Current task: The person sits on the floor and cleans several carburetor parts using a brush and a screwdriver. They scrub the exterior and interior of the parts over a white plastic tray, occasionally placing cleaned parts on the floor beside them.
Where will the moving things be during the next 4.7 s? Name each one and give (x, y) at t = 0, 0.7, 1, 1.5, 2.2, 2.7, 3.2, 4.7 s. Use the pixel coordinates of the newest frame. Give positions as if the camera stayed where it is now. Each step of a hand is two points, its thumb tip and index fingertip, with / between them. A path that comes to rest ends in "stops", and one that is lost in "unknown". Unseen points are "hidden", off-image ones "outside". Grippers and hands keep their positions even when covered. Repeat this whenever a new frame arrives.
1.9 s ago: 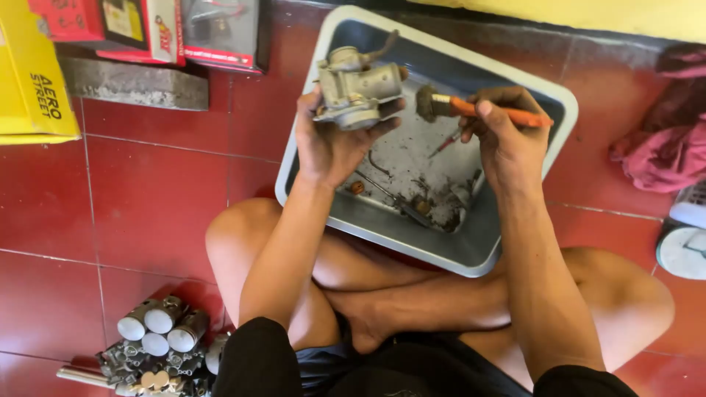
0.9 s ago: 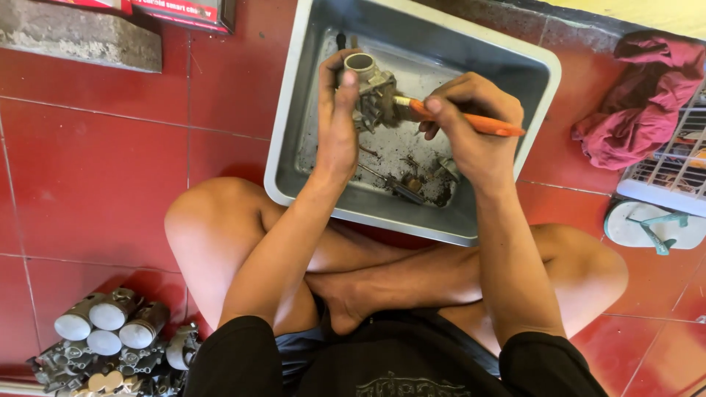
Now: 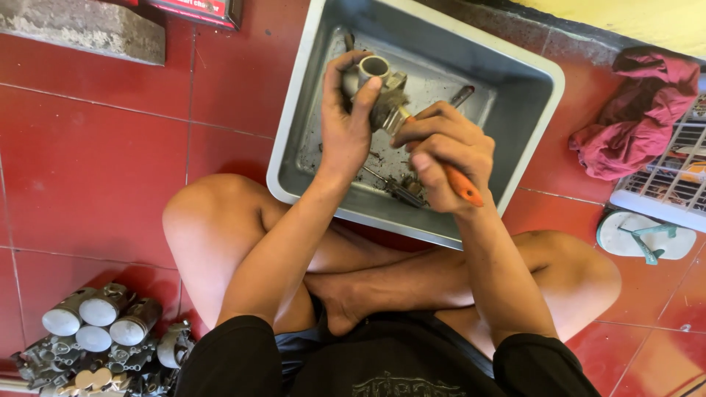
grey metal carburetor body: (375, 88) (410, 110) (405, 126) (424, 136) (375, 90) (376, 95) (368, 84) (356, 79)
orange-handled brush: (432, 152) (516, 139) (478, 144) (510, 145) (437, 131) (458, 120) (466, 121) (414, 137)
left hand: (378, 84)/(367, 57) (436, 146)/(403, 71) (428, 136)/(428, 100) (436, 150)/(449, 112) (347, 63)/(377, 63) (349, 65)/(384, 67) (337, 62)/(362, 56) (318, 63)/(345, 46)
right hand: (412, 159)/(410, 166) (524, 110)/(518, 130) (457, 118)/(452, 144) (508, 114)/(502, 138) (408, 130)/(412, 122) (444, 101)/(436, 112) (451, 120)/(455, 102) (393, 126)/(400, 128)

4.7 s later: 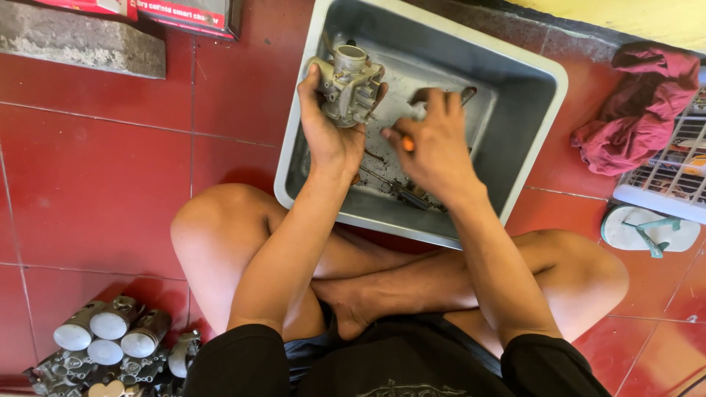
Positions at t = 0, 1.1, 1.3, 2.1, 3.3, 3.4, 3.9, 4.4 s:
grey metal carburetor body: (350, 86) (351, 86) (348, 85) (378, 100) (383, 130) (384, 144) (361, 152) (326, 120)
orange-handled brush: (408, 141) (430, 103) (427, 115) (523, 172) (482, 333) (478, 330) (470, 317) (474, 288)
long black-handled screwdriver: (400, 190) (400, 190) (400, 190) (513, 177) (423, 318) (422, 317) (419, 308) (405, 267)
left hand: (312, 71)/(338, 53) (315, 70)/(341, 51) (309, 69)/(340, 46) (332, 61)/(368, 56) (339, 91)/(391, 96) (355, 114)/(396, 109) (316, 127)/(360, 107) (275, 100)/(321, 79)
right hand: (388, 130)/(394, 132) (416, 110)/(432, 84) (421, 121)/(427, 101) (494, 178)/(511, 143) (452, 308)/(441, 288) (448, 309)/(448, 286) (450, 288)/(438, 272) (433, 256)/(432, 240)

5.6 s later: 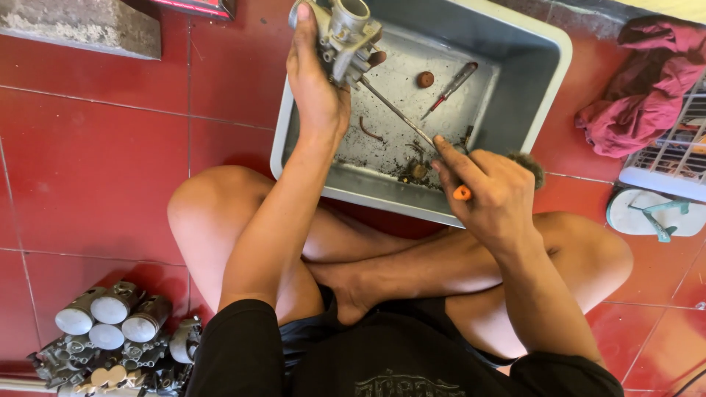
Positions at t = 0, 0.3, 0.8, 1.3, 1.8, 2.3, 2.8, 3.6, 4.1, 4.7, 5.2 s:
grey metal carburetor body: (346, 37) (347, 42) (348, 44) (347, 43) (358, 50) (393, 57) (381, 55) (394, 116) (373, 93) stops
orange-handled brush: (468, 191) (468, 191) (470, 173) (480, 167) (454, 154) (442, 150) (486, 122) (450, 106) (434, 96) (418, 90) (408, 103)
long black-handled screwdriver: (424, 136) (421, 137) (417, 145) (432, 122) (411, 184) stops
short black rubber boot: (349, 22) (349, 22) (349, 22) (349, 22) (349, 22) (349, 22) (349, 22) (349, 22) (342, 50) (334, 84) (349, 121)
left hand: (301, 19)/(335, 5) (306, 19)/(341, 6) (303, 22)/(339, 6) (304, 23)/(335, 7) (318, 33)/(345, 20) (369, 45)/(382, 31) (370, 46)/(361, 16) (393, 136)/(391, 100) (328, 60)/(335, 26) (337, 98)/(339, 69) (379, 145)/(337, 90)
right hand: (442, 159)/(439, 140) (437, 166)/(437, 145) (436, 169)/(426, 156) (445, 147)/(445, 124) (457, 141)/(449, 108) (449, 149)/(441, 147) (462, 107)/(485, 139) (440, 108)/(450, 100) (427, 96)/(431, 94) (417, 94)/(419, 84) (390, 112)/(390, 111)

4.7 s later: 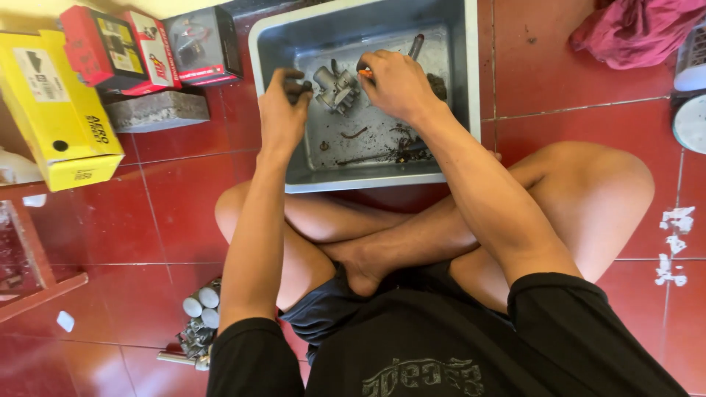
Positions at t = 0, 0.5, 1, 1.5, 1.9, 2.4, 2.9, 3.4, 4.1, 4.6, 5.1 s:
grey metal carburetor body: (335, 88) (335, 88) (340, 92) (317, 61) (330, 62) (332, 64) (333, 66) (338, 66) (331, 65) (319, 66) (332, 68)
orange-handled brush: (367, 74) (357, 85) (394, 55) (398, 60) (387, 80) (390, 82) (393, 87) (387, 83) (392, 77) (396, 75) (384, 84)
short black rubber boot: (296, 87) (318, 111) (376, 51) (363, 47) (352, 65) (356, 65) (363, 75) (367, 71) (356, 66) (358, 71) (351, 76)
left hand: (306, 98)/(301, 78) (349, 124)/(310, 94) (346, 99)/(328, 95) (290, 73)/(316, 50) (331, 71)/(320, 56) (347, 74)/(319, 55) (350, 77)/(317, 56) (359, 78)/(322, 54) (334, 68)/(323, 56) (302, 61)/(315, 53) (328, 68)/(322, 57)
right hand: (367, 76)/(368, 69) (343, 95)/(348, 95) (380, 60)/(374, 58) (366, 61)/(364, 42) (357, 75)/(358, 66) (361, 75)/(362, 68) (372, 76)/(367, 72) (361, 79)/(363, 73) (363, 77)/(363, 66) (370, 78)/(369, 69) (356, 83)/(361, 82)

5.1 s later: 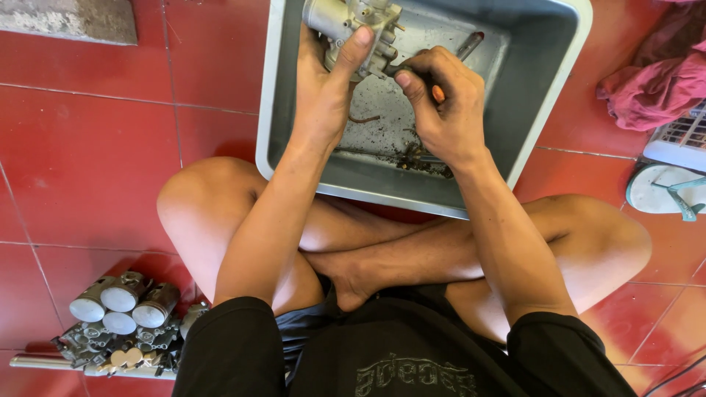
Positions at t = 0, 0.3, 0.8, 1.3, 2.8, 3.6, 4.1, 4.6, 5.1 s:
grey metal carburetor body: (357, 31) (361, 31) (362, 32) (362, 31) (357, 29) (363, 32) (337, 29) (356, 34) (340, 27)
orange-handled brush: (438, 94) (428, 96) (426, 104) (424, 96) (434, 90) (424, 91) (445, 84) (423, 96) (397, 111)
short black rubber boot: (399, 69) (398, 75) (398, 68) (399, 71) (394, 77) (400, 67) (401, 59) (397, 68) (379, 87)
left hand: (363, 41)/(340, 2) (378, 49)/(350, 7) (356, 31)/(354, 8) (378, 39)/(354, 8) (368, 38)/(345, 8) (393, 48)/(343, 3) (350, 25)/outside (388, 42)/(339, 11) (339, 13)/outside
right hand: (397, 76)/(405, 77) (393, 73)/(405, 94) (390, 76)/(398, 57) (398, 77)/(401, 71) (402, 75)/(400, 93) (394, 74)/(397, 81) (390, 72)/(402, 55) (393, 72)/(403, 66) (378, 90)/(385, 92)

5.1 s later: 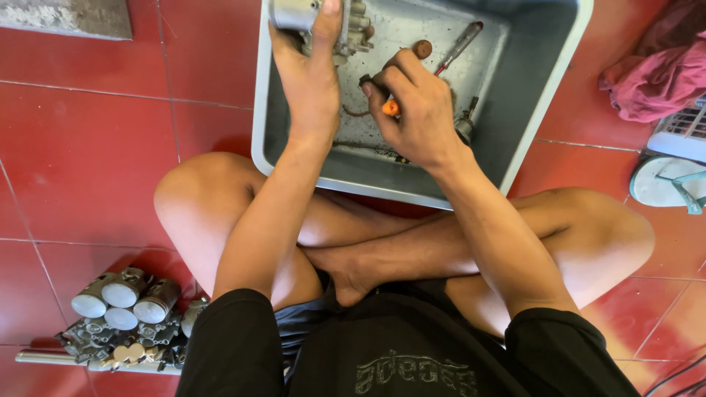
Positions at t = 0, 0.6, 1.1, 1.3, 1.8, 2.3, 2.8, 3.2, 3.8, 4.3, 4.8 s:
grey metal carburetor body: (333, 22) (347, 30) (376, 34) (376, 36) (351, 31) (341, 27) (346, 26) (345, 26) stops
orange-handled brush: (392, 107) (456, 77) (453, 72) (457, 71) (465, 63) (484, 39) (523, 18) (468, 64) (446, 81) (488, 45) (418, 92)
short black rubber boot: (373, 83) (413, 37) (419, 52) (418, 52) (428, 37) (420, 108) (420, 108) (420, 108) (420, 108) (420, 108) hidden
left hand: (331, 8)/outside (364, 33)/outside (407, 63)/outside (408, 64)/(357, 5) (371, 35)/outside (364, 30)/outside (338, 18)/outside (337, 21)/outside (331, 12)/(344, 5) (342, 14)/(343, 2) (371, 24)/outside
right hand: (372, 86)/(379, 88) (407, 47)/(421, 26) (428, 54)/(424, 70) (419, 58)/(427, 56) (433, 35)/(435, 47) (509, 8)/(496, 4) (541, 18)/(556, 1) (470, 68)/(476, 53) (450, 76)/(457, 68) (506, 42)/(513, 38) (406, 88)/(409, 89)

